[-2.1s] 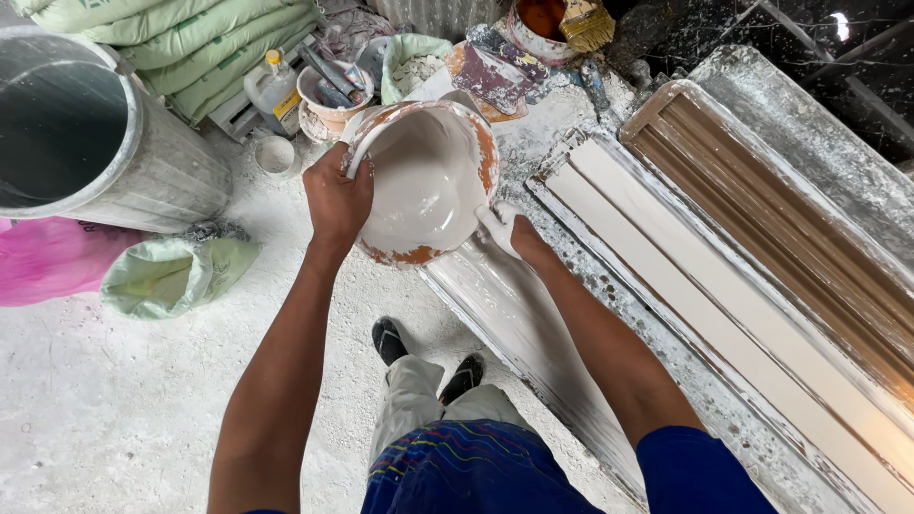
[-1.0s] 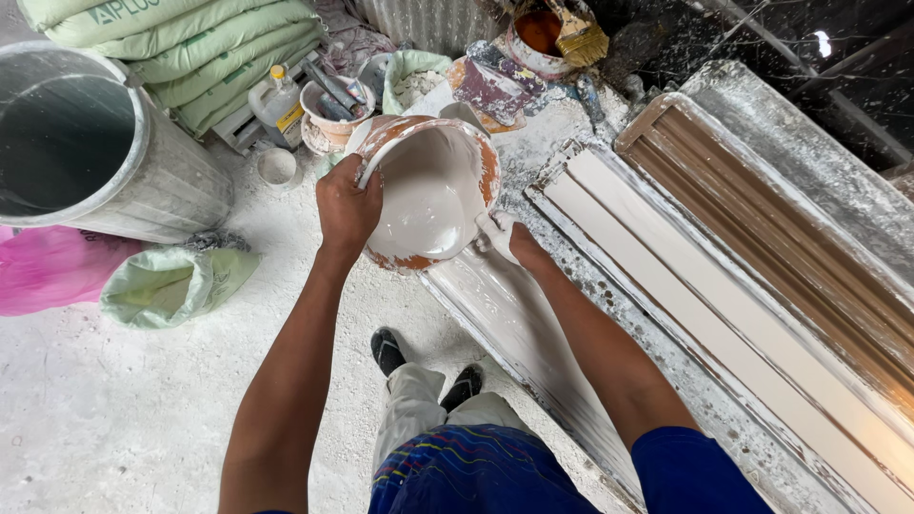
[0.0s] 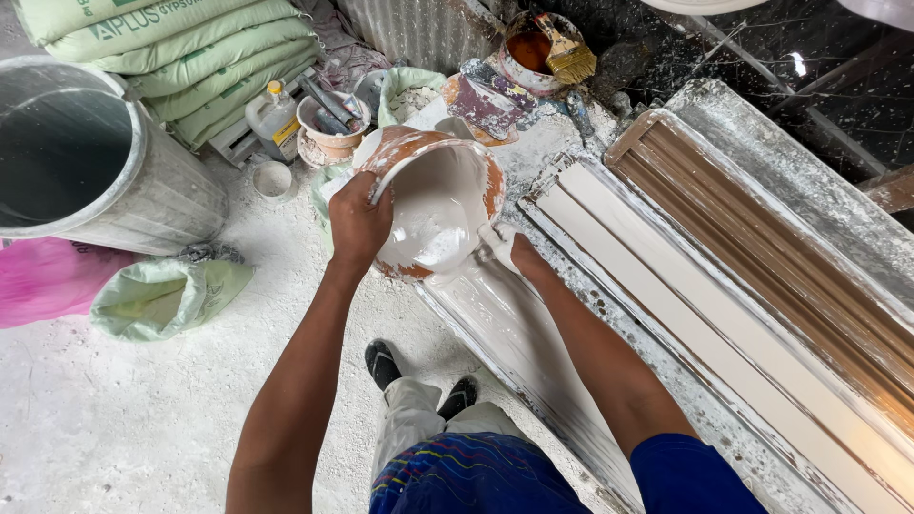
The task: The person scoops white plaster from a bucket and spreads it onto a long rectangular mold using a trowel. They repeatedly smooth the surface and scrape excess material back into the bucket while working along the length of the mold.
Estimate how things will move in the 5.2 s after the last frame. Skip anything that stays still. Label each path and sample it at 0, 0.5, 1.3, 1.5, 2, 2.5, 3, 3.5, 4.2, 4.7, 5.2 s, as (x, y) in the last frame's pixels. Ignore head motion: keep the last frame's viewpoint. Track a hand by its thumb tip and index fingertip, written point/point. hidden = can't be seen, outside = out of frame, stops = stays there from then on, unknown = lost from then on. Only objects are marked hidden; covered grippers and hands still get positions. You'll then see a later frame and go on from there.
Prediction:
orange plaster-coated bucket: (430, 201) (469, 215) (628, 339) (684, 384) outside outside outside outside outside outside outside
left hand: (387, 184)/(377, 192) (435, 213)/(425, 219) (659, 390)/(656, 398) (739, 459)/(737, 467) outside outside outside outside outside outside outside
right hand: (481, 227)/(480, 239) (514, 249)/(509, 259) (660, 361)/(648, 366) (711, 403)/(696, 405) outside outside outside outside outside outside outside

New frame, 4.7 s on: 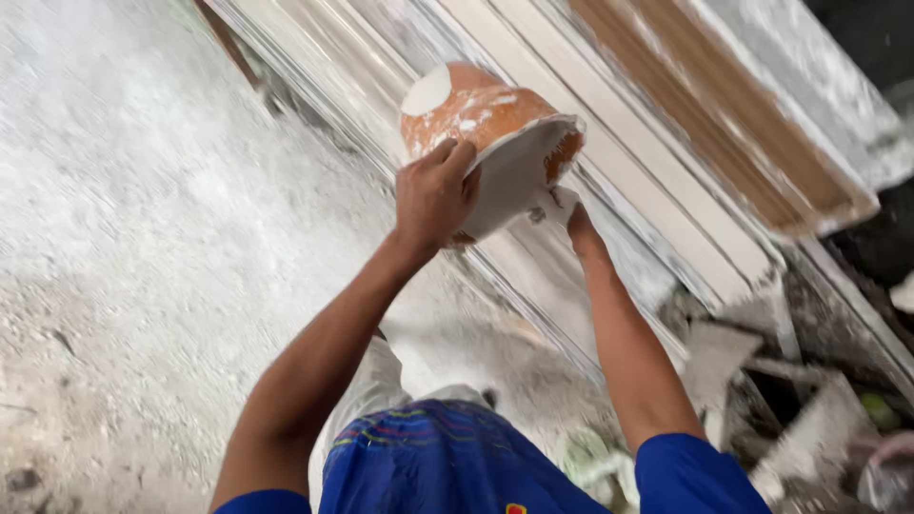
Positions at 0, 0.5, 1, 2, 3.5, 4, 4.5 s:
orange plaster-coated bucket: (490, 153) (326, 40) outside outside outside stops
left hand: (478, 160)/(466, 164) (266, 3)/(252, 1) outside outside outside outside outside
right hand: (532, 194)/(529, 207) (404, 90)/(407, 111) outside outside outside outside outside

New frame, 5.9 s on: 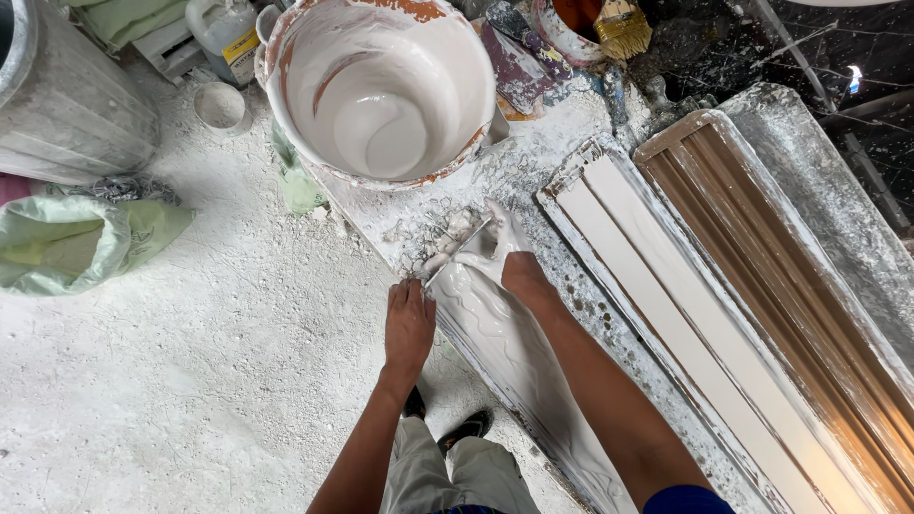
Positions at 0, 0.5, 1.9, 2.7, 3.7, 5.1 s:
flat metal scraper blade: (456, 251) (451, 239) (589, 419) outside outside outside
left hand: (429, 299)/(420, 284) (422, 295)/(415, 277) (570, 473)/(562, 453) outside outside outside
right hand: (462, 262)/(493, 200) (448, 255)/(487, 183) (584, 446)/(626, 390) outside outside outside

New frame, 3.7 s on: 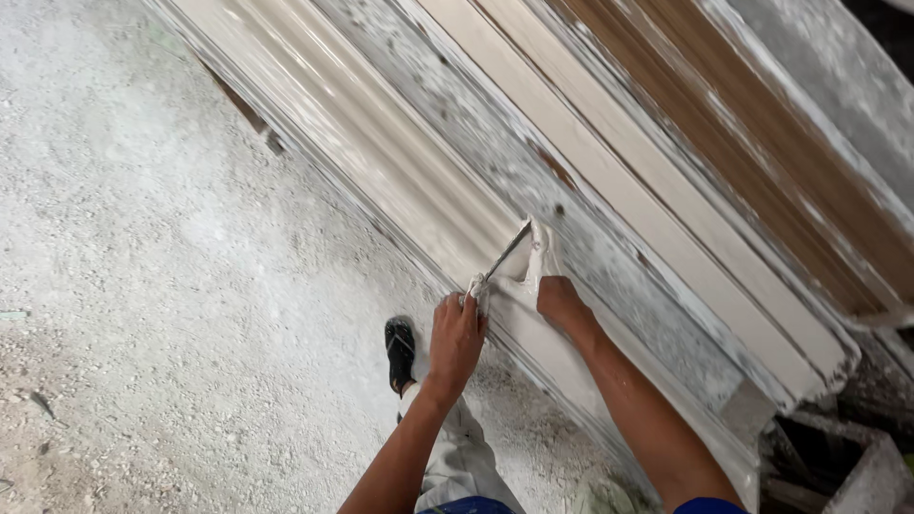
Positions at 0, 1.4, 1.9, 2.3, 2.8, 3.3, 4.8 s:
flat metal scraper blade: (501, 257) outside (780, 511) outside outside (598, 439) (91, 268)
left hand: (484, 317)/(474, 295) outside outside outside outside (629, 491)/(615, 479) (140, 321)/(113, 304)
right hand: (495, 280)/(536, 214) outside/(852, 489) (738, 484)/(716, 463) outside/(769, 505) (845, 508)/(809, 472) (734, 421)/(722, 395) (465, 215)/(460, 221)

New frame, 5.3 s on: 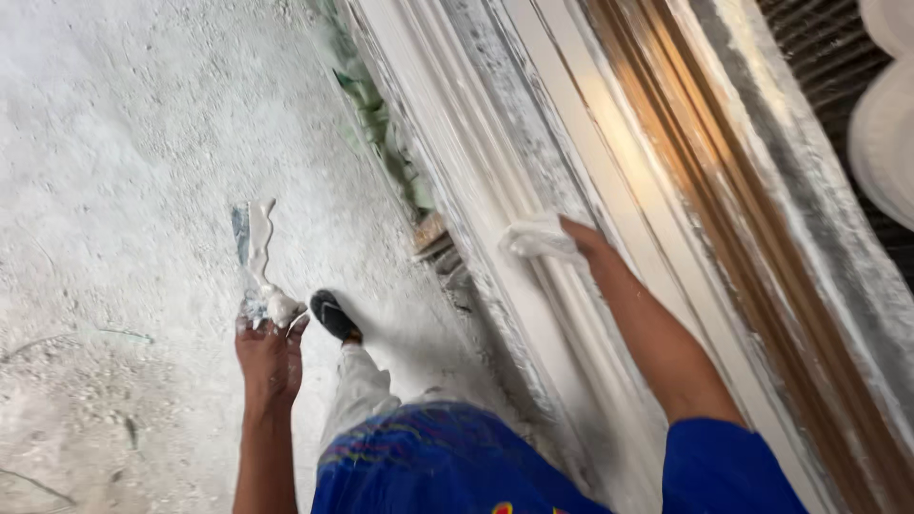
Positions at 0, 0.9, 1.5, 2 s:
flat metal scraper blade: (256, 261) (164, 42) outside outside
left hand: (286, 307)/(263, 286) (184, 99)/(167, 76) outside outside
right hand: (516, 224)/(505, 232) outside outside outside

